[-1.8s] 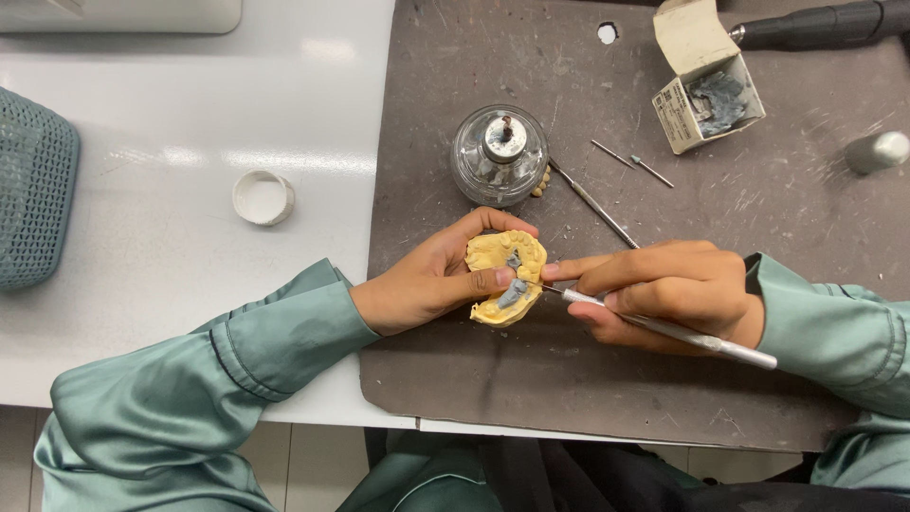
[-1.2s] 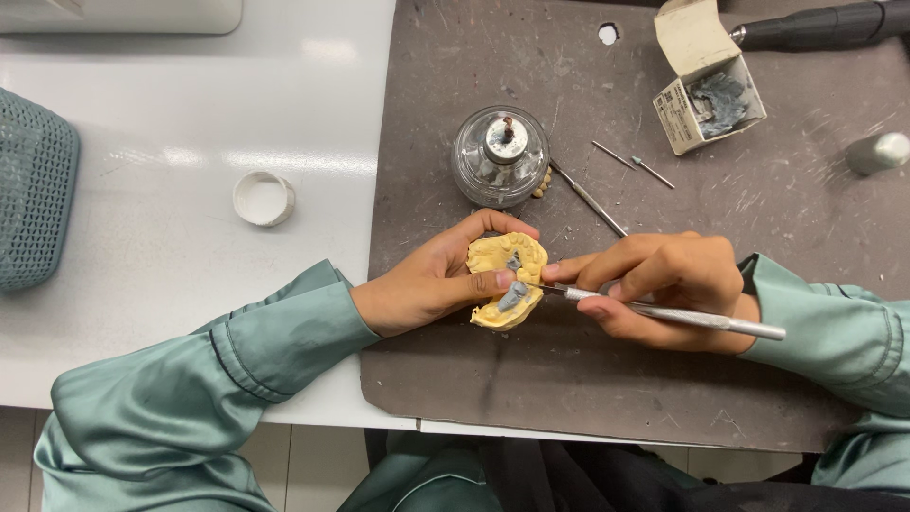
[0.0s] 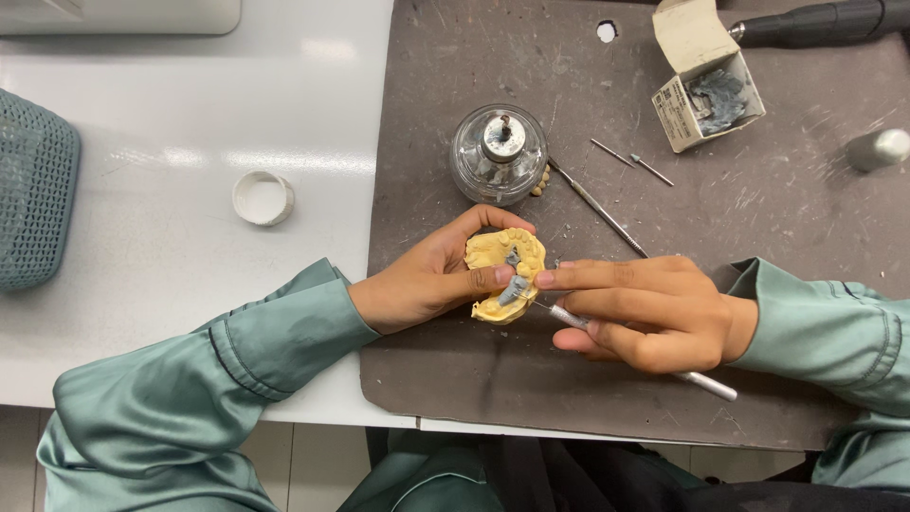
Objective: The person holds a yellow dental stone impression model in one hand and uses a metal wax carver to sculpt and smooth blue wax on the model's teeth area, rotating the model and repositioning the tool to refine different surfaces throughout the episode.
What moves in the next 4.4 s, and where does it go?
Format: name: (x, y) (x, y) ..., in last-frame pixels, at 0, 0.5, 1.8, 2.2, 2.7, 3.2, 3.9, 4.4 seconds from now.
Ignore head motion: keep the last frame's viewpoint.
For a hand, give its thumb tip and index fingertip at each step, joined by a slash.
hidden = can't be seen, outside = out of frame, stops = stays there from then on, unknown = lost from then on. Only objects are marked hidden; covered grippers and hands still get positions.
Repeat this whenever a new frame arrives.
left hand: (508, 272)/(530, 236) (509, 272)/(529, 236) (510, 274)/(532, 237) (510, 274)/(531, 238) (507, 272)/(504, 227) (508, 273)/(504, 226) (509, 277)/(512, 234) (508, 279)/(514, 234)
right hand: (561, 338)/(609, 326) (557, 336)/(605, 326) (558, 333)/(614, 329) (566, 333)/(628, 336) (566, 329)/(626, 341) (560, 336)/(614, 340) (573, 324)/(636, 335) (572, 323)/(631, 326)

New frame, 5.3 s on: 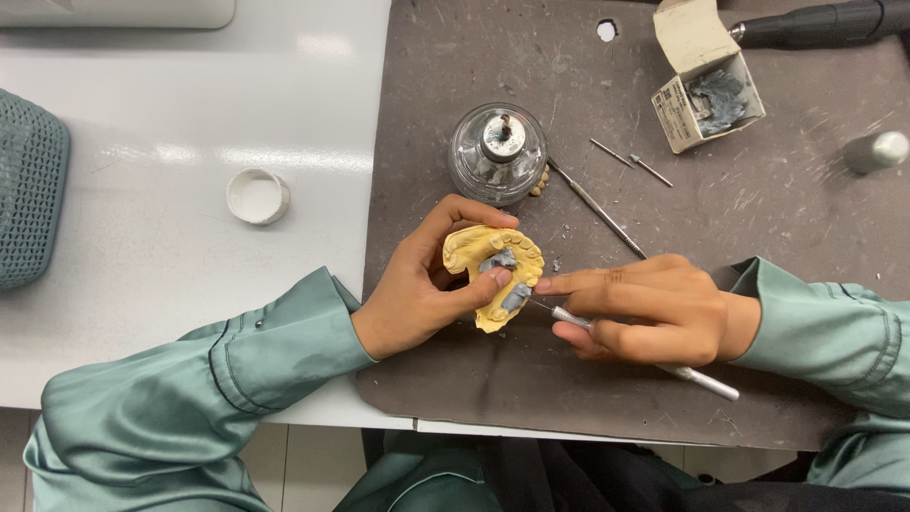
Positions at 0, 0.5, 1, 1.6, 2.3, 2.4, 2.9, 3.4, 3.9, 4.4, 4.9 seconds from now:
silver craft knife with thick handle: (634, 347) (635, 347) (634, 348) (632, 344) (626, 342) (624, 342) (615, 340) (619, 342) (619, 340) (617, 339) (647, 318)
right hand: (559, 327)/(620, 330) (561, 325)/(624, 331) (563, 330)/(620, 329) (563, 322)/(615, 324) (555, 319)/(598, 323) (552, 319)/(595, 323) (543, 316)/(584, 318) (548, 317)/(591, 322) (547, 316)/(592, 319) (546, 313)/(594, 318) (573, 299)/(610, 285)

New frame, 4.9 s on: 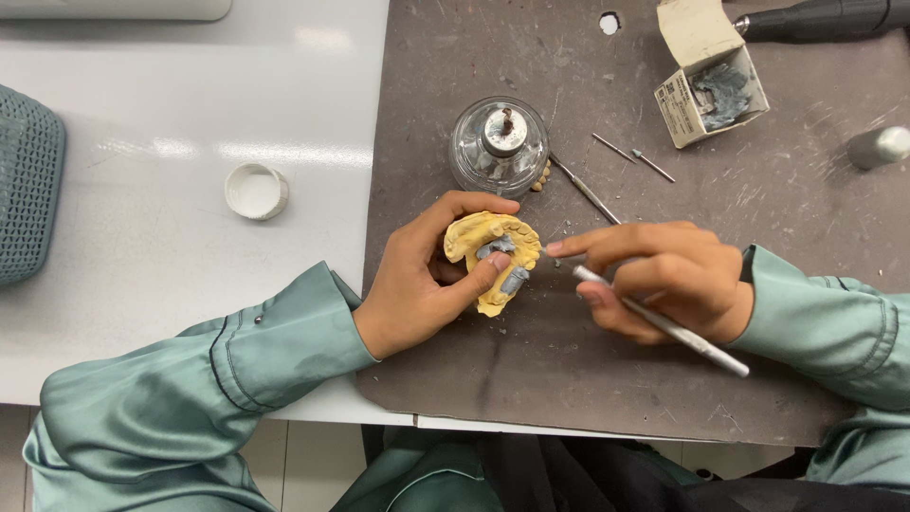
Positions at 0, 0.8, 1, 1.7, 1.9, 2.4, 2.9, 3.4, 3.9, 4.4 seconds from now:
yellow dental model with blue wax: (495, 257) (489, 257) (494, 265) (507, 298) (507, 296) (506, 296) (504, 302) (506, 297) (504, 287) (503, 263)
silver craft knife with thick handle: (648, 314) (676, 287) (657, 307) (637, 351) (638, 350) (638, 350) (646, 329) (722, 222) (596, 222) (579, 229)
left hand: (504, 260)/(509, 209) (496, 256)/(500, 210) (495, 261)/(521, 219) (515, 292)/(543, 268) (515, 289)/(542, 268) (515, 290)/(542, 267) (513, 296)/(544, 279) (512, 289)/(544, 272) (504, 280)/(536, 253) (502, 293)/(516, 216)
right hand: (574, 295)/(612, 281) (675, 315)/(645, 258) (605, 322)/(622, 289) (576, 342)/(593, 325) (573, 344)/(593, 329) (582, 341)/(589, 325) (588, 344)/(593, 322) (650, 235)/(643, 248) (582, 189)/(567, 140) (605, 240)/(623, 197)

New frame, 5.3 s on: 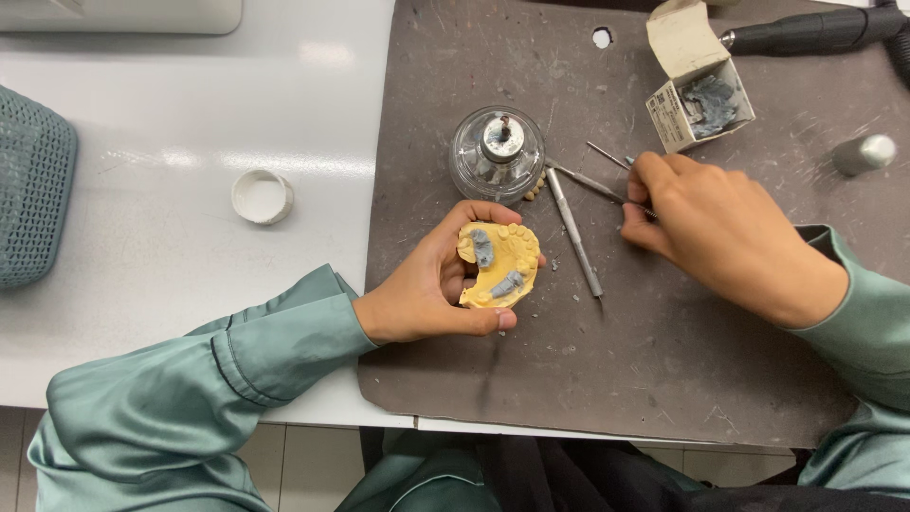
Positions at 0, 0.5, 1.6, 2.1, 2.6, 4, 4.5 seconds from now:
thin metal wax carver: (633, 205) (684, 220) (653, 331) (658, 333) (655, 329) (646, 335) (645, 335)
left hand: (508, 325)/(518, 226) (507, 335)/(533, 247) (510, 332)/(528, 243) (510, 337)/(528, 246) (510, 335)/(528, 245) (509, 335)/(526, 240) (510, 331)/(522, 234)
right hand: (622, 223)/(644, 190) (630, 275)/(643, 241) (580, 320)/(618, 307) (583, 324)/(621, 314) (585, 326)/(615, 309) (577, 326)/(613, 312) (597, 322)/(569, 299)

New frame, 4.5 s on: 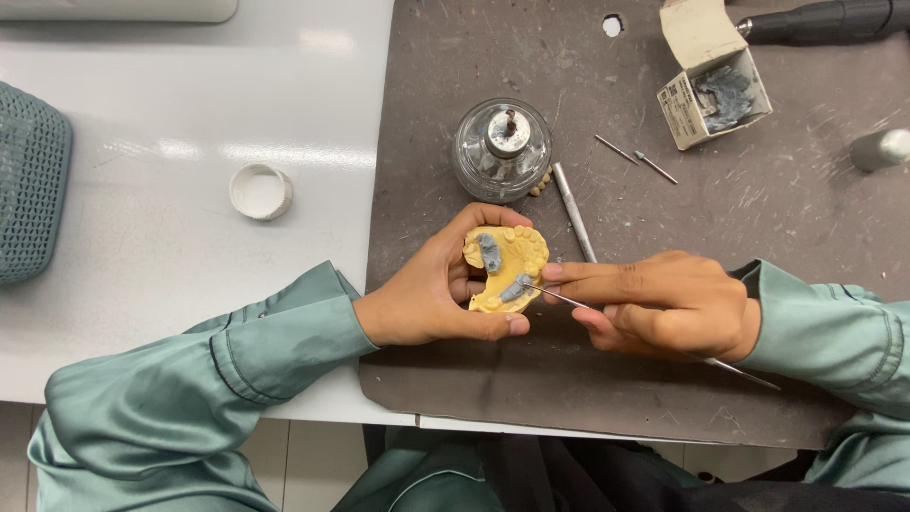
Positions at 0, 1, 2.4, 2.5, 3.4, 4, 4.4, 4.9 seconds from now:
right hand: (602, 320)/(574, 297) (583, 323)/(619, 310) (580, 317)/(620, 304) (577, 318)/(618, 305) (584, 320)/(615, 306) (585, 319)/(622, 305) (583, 317)/(623, 309) (580, 314)/(620, 304)

